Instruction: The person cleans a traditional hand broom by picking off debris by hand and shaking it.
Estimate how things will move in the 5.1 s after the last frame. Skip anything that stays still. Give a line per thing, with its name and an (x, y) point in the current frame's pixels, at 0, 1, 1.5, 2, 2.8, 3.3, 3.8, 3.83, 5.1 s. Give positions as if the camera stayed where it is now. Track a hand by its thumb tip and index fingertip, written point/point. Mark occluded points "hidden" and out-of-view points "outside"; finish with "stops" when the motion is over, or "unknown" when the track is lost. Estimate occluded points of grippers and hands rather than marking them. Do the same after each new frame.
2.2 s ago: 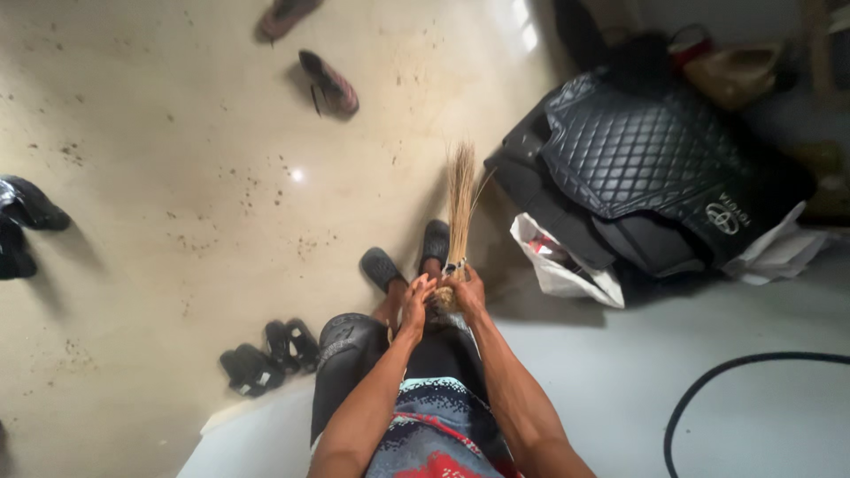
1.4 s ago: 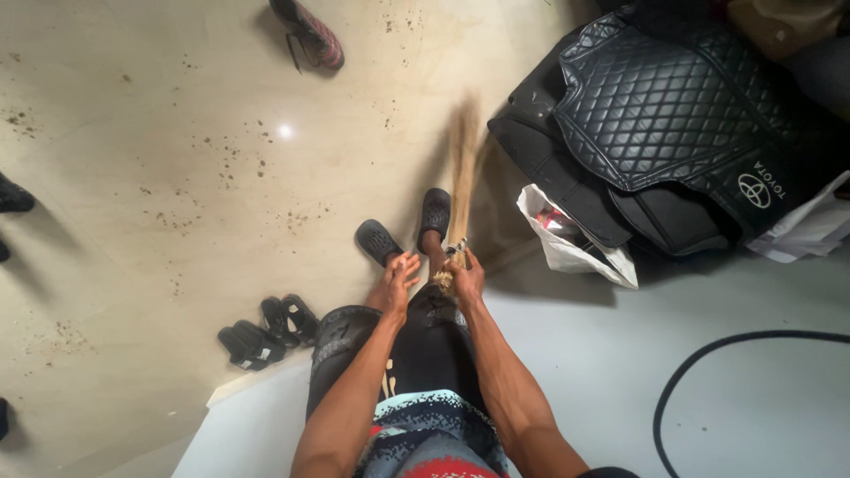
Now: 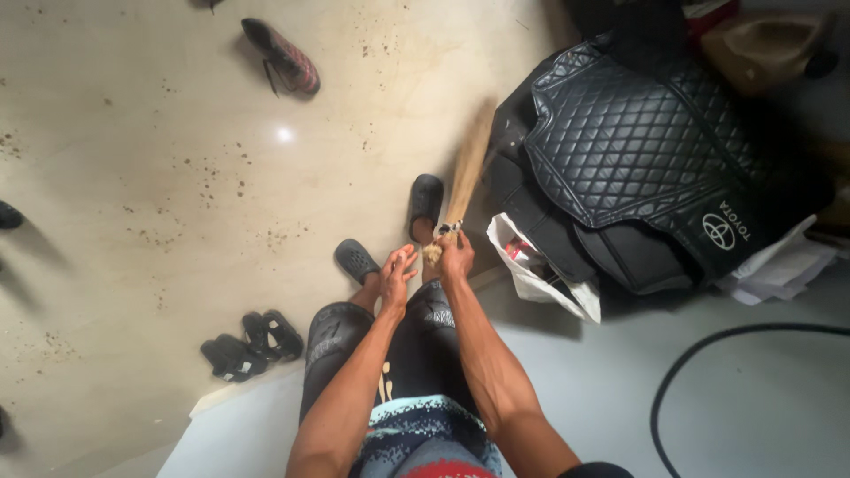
straw hand broom: (464, 186) (449, 141) (450, 155) (477, 149) (486, 102) (505, 102) (511, 77) (508, 75) (469, 117)
left hand: (400, 252)/(408, 246) (398, 232)/(407, 228) (411, 234)/(419, 230) (421, 222)/(428, 219) (427, 210)/(434, 208) (434, 199)/(441, 198) (437, 190)/(444, 189) (436, 190)/(444, 188) (442, 171)/(449, 170)
right hand: (438, 240)/(457, 228) (449, 193)/(444, 186) (451, 208)/(457, 197) (474, 196)/(481, 188) (484, 166)/(487, 155) (500, 169)/(506, 156) (507, 132)/(516, 121) (508, 134)/(516, 122) (475, 188)/(481, 172)

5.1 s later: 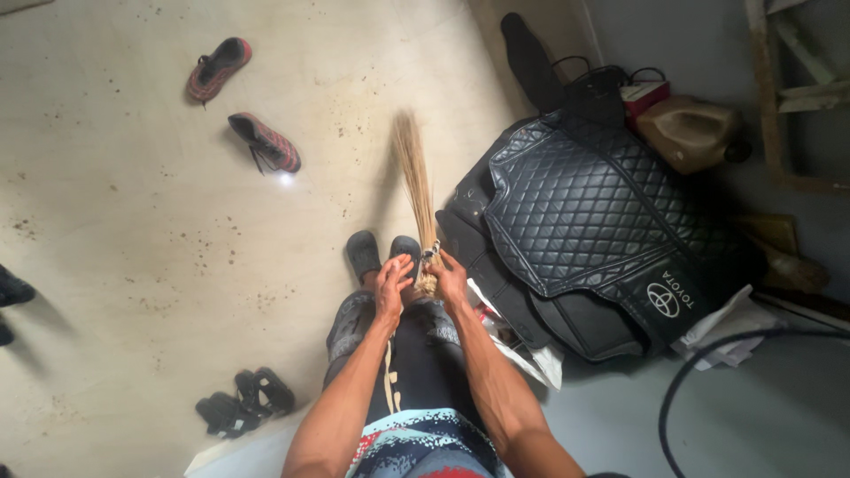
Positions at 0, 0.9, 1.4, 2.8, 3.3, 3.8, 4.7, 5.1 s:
straw hand broom: (421, 207) (468, 162) (462, 118) (455, 114) (510, 57) (549, 60) (541, 16) (503, 10)
left hand: (395, 261)/(405, 256) (403, 225)/(414, 221) (420, 183)/(430, 184) (422, 138)/(433, 143) (435, 125)/(446, 132) (460, 106)/(469, 114) (486, 57)/(492, 66) (470, 61)/(477, 68)
right hand: (428, 272)/(437, 253) (454, 222)/(468, 207) (464, 181)/(478, 169) (448, 173)/(463, 164) (493, 113)/(504, 108) (538, 94)/(535, 92) (536, 56)/(543, 60) (519, 70)/(520, 65)

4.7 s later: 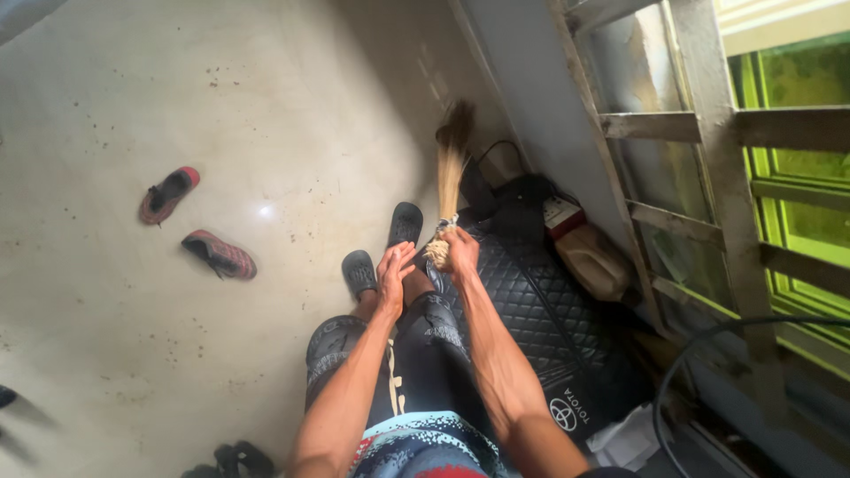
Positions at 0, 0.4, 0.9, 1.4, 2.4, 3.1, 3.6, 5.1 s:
straw hand broom: (449, 193) (414, 190) (374, 206) (374, 234) (396, 202) (460, 142) (441, 121) (412, 122)
left hand: (395, 250)/(406, 243) (382, 250)/(393, 243) (361, 268)/(373, 258) (347, 283)/(360, 272) (334, 265)/(349, 255) (369, 217)/(381, 209) (383, 196)/(397, 189) (361, 182)/(375, 174)
right hand: (444, 235)/(455, 225) (428, 249)/(434, 232) (403, 268)/(411, 249) (392, 287)/(399, 271) (399, 250)/(410, 235) (454, 196)/(472, 182) (465, 193)/(473, 173) (432, 174)/(440, 160)

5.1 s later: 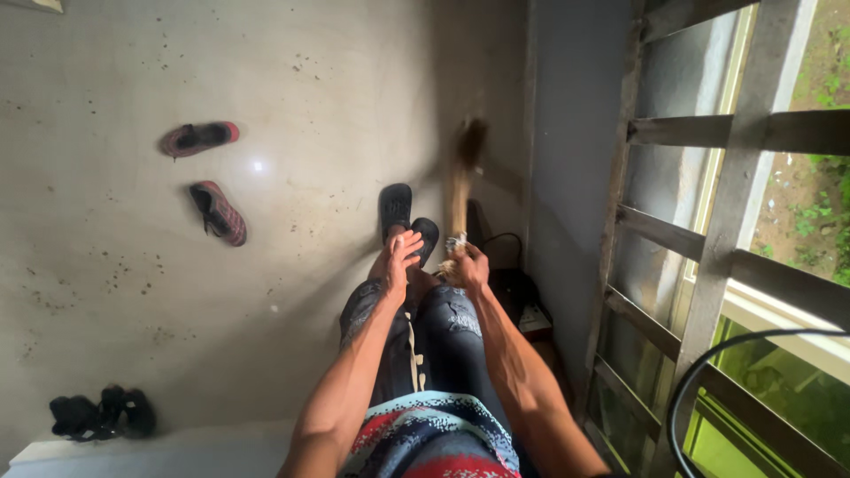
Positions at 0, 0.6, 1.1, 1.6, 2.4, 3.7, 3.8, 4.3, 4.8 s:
straw hand broom: (458, 203) (475, 181) (475, 160) (468, 160) (423, 183) (481, 157) (485, 159) (422, 126) (491, 130)
left hand: (398, 238)/(409, 233) (385, 216)/(399, 213) (414, 203)/(425, 204) (404, 202)/(417, 204) (386, 195)/(399, 197) (381, 179)/(394, 181) (383, 178)/(397, 179) (393, 164)/(405, 166) (420, 161)/(432, 162)
right hand: (455, 254)/(465, 243) (459, 248)/(472, 235) (474, 226)/(490, 213) (466, 217)/(477, 205) (423, 239)/(435, 227) (460, 221)/(475, 204) (465, 208)/(478, 199) (434, 210)/(445, 182) (483, 187)/(489, 178)

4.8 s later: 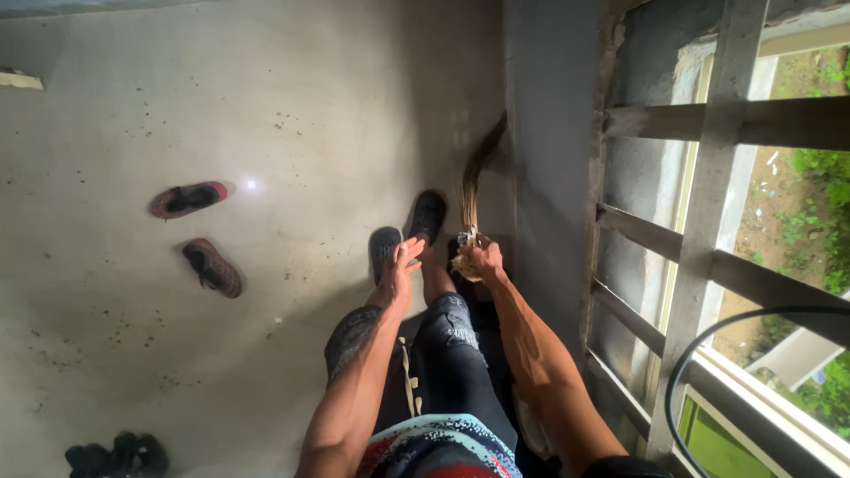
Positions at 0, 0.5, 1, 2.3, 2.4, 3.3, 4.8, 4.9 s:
straw hand broom: (470, 197) (493, 199) (480, 178) (402, 163) (412, 156) (482, 124) (504, 103) (473, 114)
left hand: (400, 246)/(413, 240) (415, 234)/(426, 229) (412, 227)/(424, 221) (383, 203)/(397, 200) (382, 198)/(396, 196) (395, 176)/(409, 176) (411, 160)/(425, 162) (413, 165)/(426, 165)
right hand: (465, 253)/(471, 241) (492, 259)/(504, 245) (472, 255)/(487, 231) (426, 232)/(430, 219) (431, 235)/(441, 211) (469, 180)/(478, 166) (471, 193)/(498, 179) (468, 187)/(487, 169)

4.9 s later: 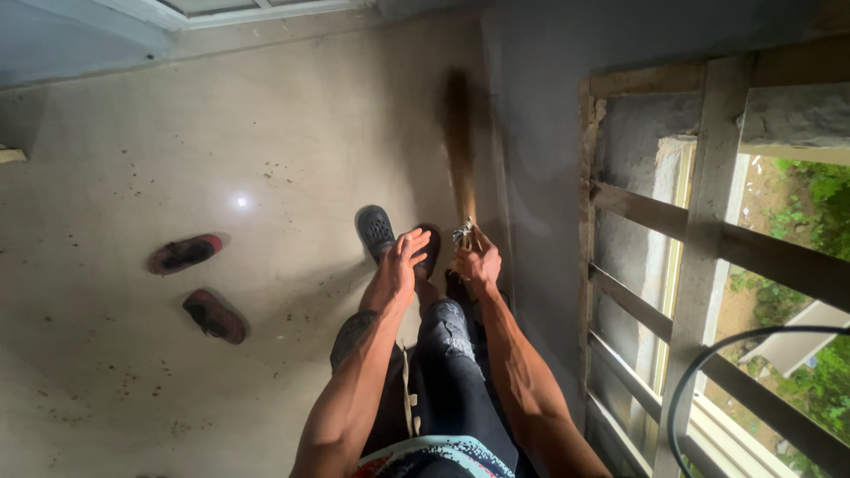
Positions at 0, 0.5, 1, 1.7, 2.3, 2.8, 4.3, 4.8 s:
straw hand broom: (462, 175) (462, 151) (469, 139) (461, 141) (411, 149) (394, 176) (402, 129) (365, 138)
left hand: (407, 237)/(419, 231) (398, 235)/(411, 228) (404, 237)/(417, 231) (394, 233)/(407, 227) (386, 236)/(400, 230) (378, 237)/(393, 230) (374, 208)/(390, 200) (354, 215)/(369, 206)
right hand: (462, 248)/(479, 226) (469, 208)/(476, 193) (484, 205)/(493, 184) (480, 213)/(484, 196) (433, 237)/(438, 210) (422, 240)/(420, 222) (419, 184)/(423, 168) (400, 221)/(406, 194)

